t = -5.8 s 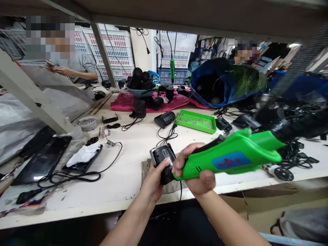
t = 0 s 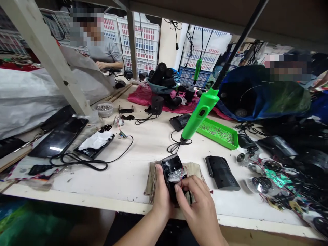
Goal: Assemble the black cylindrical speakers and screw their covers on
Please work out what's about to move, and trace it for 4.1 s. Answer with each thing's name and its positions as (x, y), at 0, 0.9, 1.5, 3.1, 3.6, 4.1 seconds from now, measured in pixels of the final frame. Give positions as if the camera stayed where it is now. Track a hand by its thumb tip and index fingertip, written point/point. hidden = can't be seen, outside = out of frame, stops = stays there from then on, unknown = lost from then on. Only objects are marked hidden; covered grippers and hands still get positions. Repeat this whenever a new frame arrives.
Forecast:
black speaker body with power cord: (174, 176) (180, 171) (179, 172) (185, 173) stops
left hand: (158, 163)/(179, 174) (181, 165)/(168, 148) (176, 166)/(171, 152) unknown
right hand: (179, 184)/(180, 190) (188, 175)/(188, 171) (191, 171)/(187, 171) (249, 207)/(243, 196) (256, 213)/(243, 203) (244, 193)/(244, 189)

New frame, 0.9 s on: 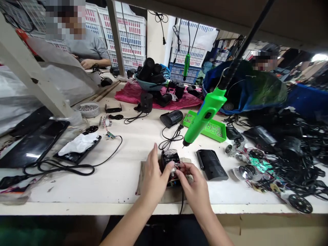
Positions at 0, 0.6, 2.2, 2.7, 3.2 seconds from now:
right hand: (179, 171)/(179, 167) (181, 167)/(178, 167) (236, 194)/(230, 185) (242, 199)/(231, 191) (232, 182)/(232, 179)

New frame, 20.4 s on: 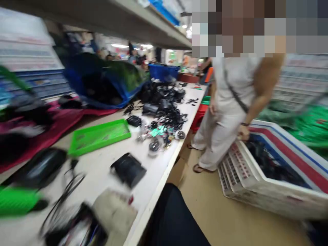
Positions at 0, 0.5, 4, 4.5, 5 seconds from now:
black speaker body with power cord: (76, 229) (76, 229) outside outside outside

